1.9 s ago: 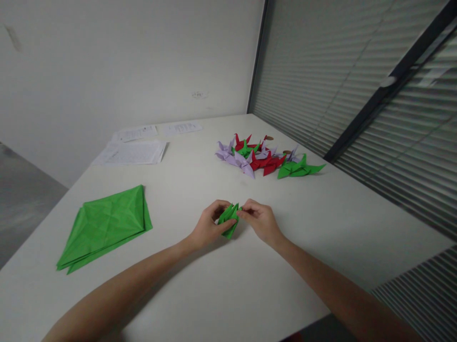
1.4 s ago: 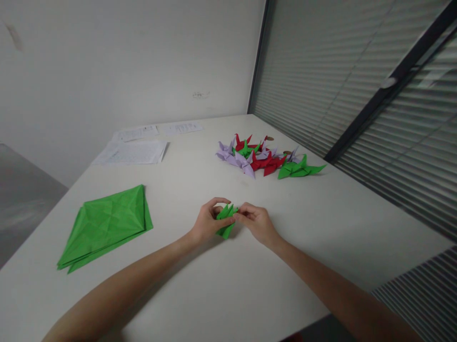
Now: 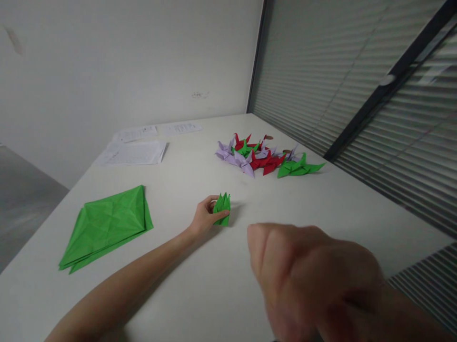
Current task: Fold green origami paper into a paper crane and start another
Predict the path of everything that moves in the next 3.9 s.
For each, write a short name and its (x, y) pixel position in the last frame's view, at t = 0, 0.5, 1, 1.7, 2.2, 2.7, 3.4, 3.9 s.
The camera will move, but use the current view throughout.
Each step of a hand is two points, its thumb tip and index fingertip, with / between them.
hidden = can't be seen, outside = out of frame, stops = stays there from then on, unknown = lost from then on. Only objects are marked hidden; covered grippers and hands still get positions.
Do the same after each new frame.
green origami crane: (222, 209) (222, 210) (225, 208) (229, 205) (232, 200) (232, 200) (229, 201) (231, 206)

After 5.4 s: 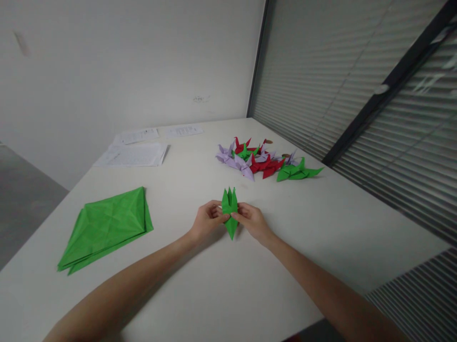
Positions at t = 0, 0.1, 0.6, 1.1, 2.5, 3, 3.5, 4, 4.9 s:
right hand: (231, 213)/(231, 208) (231, 213)/(231, 215) (230, 215)/(235, 220) (230, 213)/(240, 218) (234, 213)/(234, 199) (232, 217)/(233, 210) (232, 214)/(234, 214) (236, 214)/(233, 216) (232, 214)/(234, 200)

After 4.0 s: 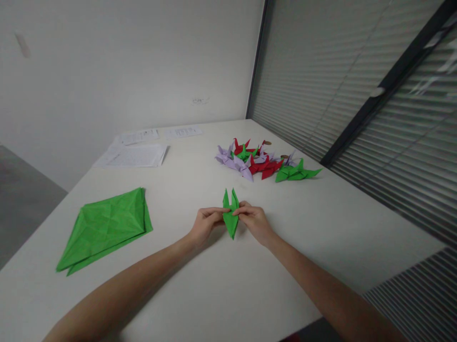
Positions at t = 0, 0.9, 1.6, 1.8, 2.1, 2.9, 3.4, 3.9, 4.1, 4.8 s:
green origami crane: (231, 215) (231, 214) (232, 217) (231, 217) (227, 223) (221, 235) stops
left hand: (227, 212)/(229, 212) (231, 214)/(228, 216) (234, 221)/(229, 219) (233, 221)/(231, 215) (231, 219)/(233, 215) (234, 222)/(236, 233) (234, 232)/(234, 238) (235, 234)/(232, 235) (235, 235)/(234, 236) (236, 228)/(234, 235)
right hand: (235, 214)/(232, 216) (231, 215)/(233, 201) (231, 214)/(237, 220) (234, 209)/(238, 218) (236, 209)/(236, 210) (235, 221)/(236, 219) (236, 224)/(235, 225) (233, 228)/(231, 224) (229, 227)/(233, 229) (230, 222)/(236, 230)

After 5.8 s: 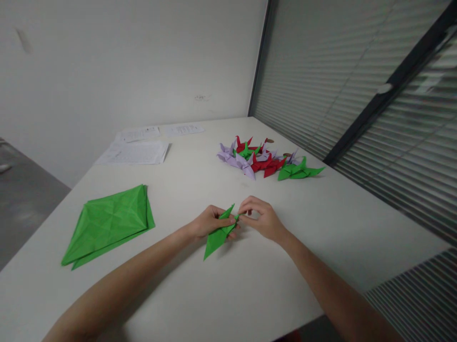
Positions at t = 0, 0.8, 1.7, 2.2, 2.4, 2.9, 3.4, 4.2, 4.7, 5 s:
green origami crane: (221, 231) (219, 226) (220, 227) (219, 226) (219, 227) (220, 227) (221, 229) (228, 231) (229, 229) (231, 234)
left hand: (238, 221)/(238, 225) (234, 210)/(234, 214) (234, 208)/(232, 214) (234, 209)/(232, 215) (234, 210)/(230, 216) (235, 210)/(231, 216) (237, 212)/(232, 219) (241, 221)/(233, 226) (237, 211)/(238, 216) (240, 217)/(240, 226)

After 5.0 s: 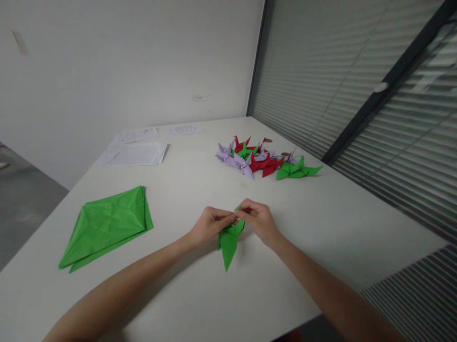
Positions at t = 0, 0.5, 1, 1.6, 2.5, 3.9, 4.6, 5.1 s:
green origami crane: (230, 235) (227, 239) (230, 234) (229, 209) (236, 212) stops
left hand: (238, 217)/(239, 226) (239, 223)/(240, 230) (237, 221)/(239, 229) (233, 211)/(231, 217) (234, 217)/(233, 229) (231, 214)/(231, 227) (236, 226)/(230, 232) (236, 224)/(230, 231)
right hand: (234, 212)/(239, 216) (237, 217)/(241, 218) (237, 213)/(240, 215) (243, 206)/(242, 207) (238, 205)/(236, 210) (239, 203)/(241, 210) (237, 205)/(243, 217) (239, 204)/(242, 211)

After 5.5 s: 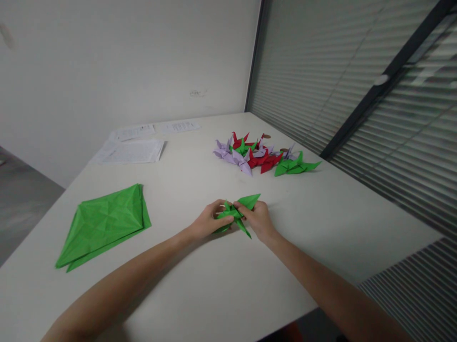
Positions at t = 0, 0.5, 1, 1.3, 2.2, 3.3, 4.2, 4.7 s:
green origami crane: (233, 213) (232, 217) (235, 211) (234, 210) (231, 198) (238, 203) (253, 182) hidden
left hand: (234, 218)/(234, 213) (232, 211)/(234, 208) (236, 218)/(230, 199) (235, 219)/(231, 197) (220, 206)/(225, 204) (231, 226)/(240, 224) (212, 202)/(214, 201) (215, 206)/(215, 206)
right hand: (234, 203)/(238, 213) (231, 206)/(234, 216) (236, 200)/(242, 210) (237, 199)/(243, 207) (248, 193)/(251, 180) (246, 197)/(239, 200) (265, 182)/(261, 183) (267, 179)/(268, 172)

